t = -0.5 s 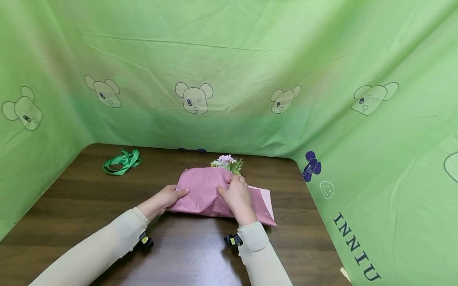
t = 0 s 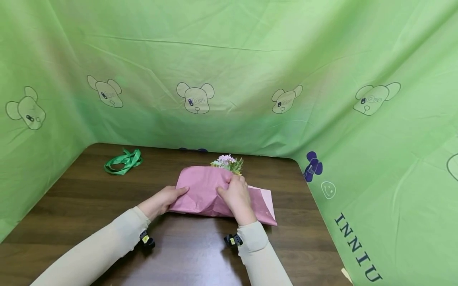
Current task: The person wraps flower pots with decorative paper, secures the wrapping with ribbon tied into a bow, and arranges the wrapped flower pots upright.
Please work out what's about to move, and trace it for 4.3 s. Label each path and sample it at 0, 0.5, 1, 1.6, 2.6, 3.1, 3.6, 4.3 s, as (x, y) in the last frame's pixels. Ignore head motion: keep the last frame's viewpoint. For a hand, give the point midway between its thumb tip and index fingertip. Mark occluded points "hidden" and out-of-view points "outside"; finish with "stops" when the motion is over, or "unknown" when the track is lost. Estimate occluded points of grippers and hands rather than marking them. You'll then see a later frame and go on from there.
left hand: (193, 193) (192, 193) (191, 188) (196, 186) (207, 181) (212, 177) stops

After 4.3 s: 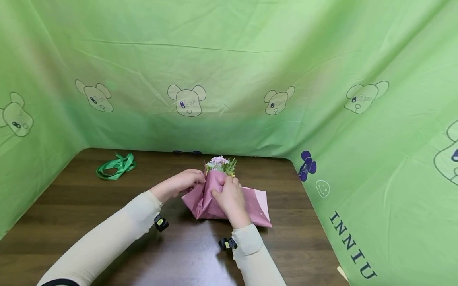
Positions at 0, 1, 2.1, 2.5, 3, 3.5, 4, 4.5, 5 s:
pink wrapping paper: (215, 202) (218, 203) (222, 204) (225, 204) (225, 203) (224, 203) stops
left hand: (206, 183) (218, 187) (220, 195) (226, 198) (218, 204) (210, 207) (211, 212) (210, 218) (213, 221)
right hand: (221, 189) (222, 189) (229, 186) (230, 186) (231, 187) (230, 187) (229, 187) stops

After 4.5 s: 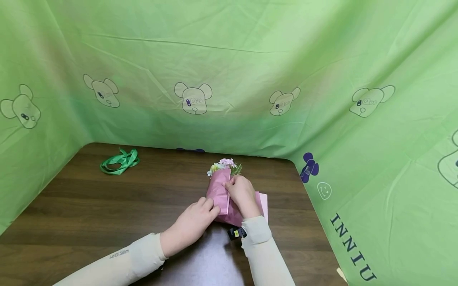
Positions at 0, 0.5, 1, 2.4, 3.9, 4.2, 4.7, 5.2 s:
small pot of flowers: (224, 169) (224, 171) (219, 173) (209, 173) (197, 174) stops
left hand: (213, 215) (216, 218) (221, 206) (219, 205) (215, 205) stops
right hand: (231, 186) (232, 189) (228, 194) (222, 194) (256, 204) (257, 200) stops

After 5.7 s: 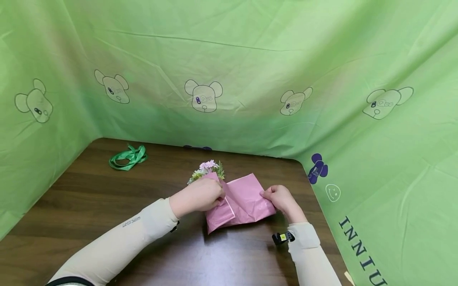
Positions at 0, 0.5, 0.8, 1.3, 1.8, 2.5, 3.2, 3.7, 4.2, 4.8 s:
right hand: (268, 198) (268, 196) (268, 201) (269, 196) (267, 192) (265, 206) (265, 199) (265, 193) (264, 191) (267, 202)

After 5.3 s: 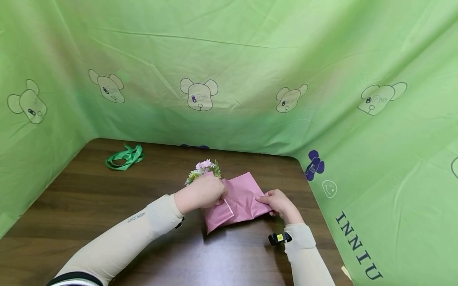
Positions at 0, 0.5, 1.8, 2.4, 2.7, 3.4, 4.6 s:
small pot of flowers: (204, 172) (204, 172) (193, 178) (192, 177) (199, 173) (208, 171) (208, 171)
right hand: (264, 202) (263, 194) (247, 195) (255, 192) (260, 192) (262, 196) (264, 195)

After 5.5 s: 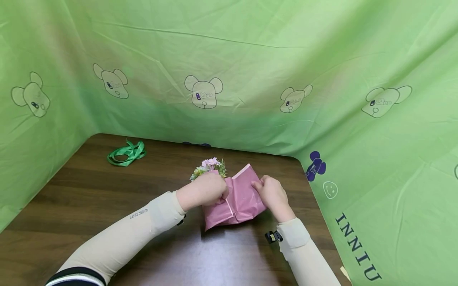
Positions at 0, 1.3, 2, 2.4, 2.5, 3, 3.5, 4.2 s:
pink wrapping paper: (231, 199) (232, 201) (229, 200) (227, 201) (227, 200) (224, 202) (222, 203) (218, 202)
right hand: (261, 186) (263, 198) (256, 190) (251, 187) (249, 187) (240, 186) (235, 187) (227, 187)

